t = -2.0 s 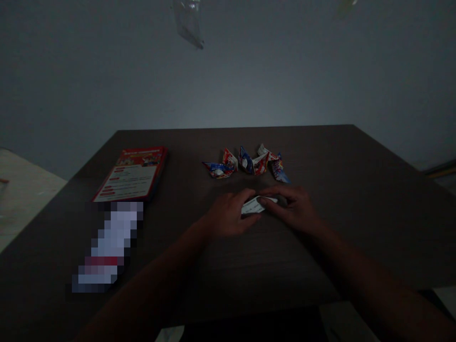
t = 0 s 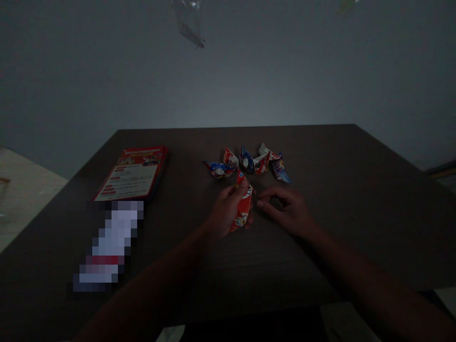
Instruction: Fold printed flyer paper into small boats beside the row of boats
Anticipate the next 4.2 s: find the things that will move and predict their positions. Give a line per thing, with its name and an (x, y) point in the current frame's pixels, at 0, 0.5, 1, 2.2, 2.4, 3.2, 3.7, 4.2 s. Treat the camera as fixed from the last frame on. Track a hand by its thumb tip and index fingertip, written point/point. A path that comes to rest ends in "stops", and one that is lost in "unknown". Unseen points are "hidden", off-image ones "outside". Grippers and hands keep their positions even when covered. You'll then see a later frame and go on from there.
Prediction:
left hand: (249, 181)/(254, 193) (259, 191)/(251, 198) (259, 192)/(252, 201) (255, 188)/(251, 191) (244, 180)/(246, 188) (250, 183)/(252, 190) (248, 190)/(251, 187) (249, 191)/(252, 183)
right hand: (259, 204)/(258, 202) (249, 214)/(249, 216) (249, 215)/(248, 218) (252, 208)/(253, 211) (250, 214)/(240, 209) (246, 218)/(244, 220) (261, 195)/(257, 200) (258, 195)/(255, 204)

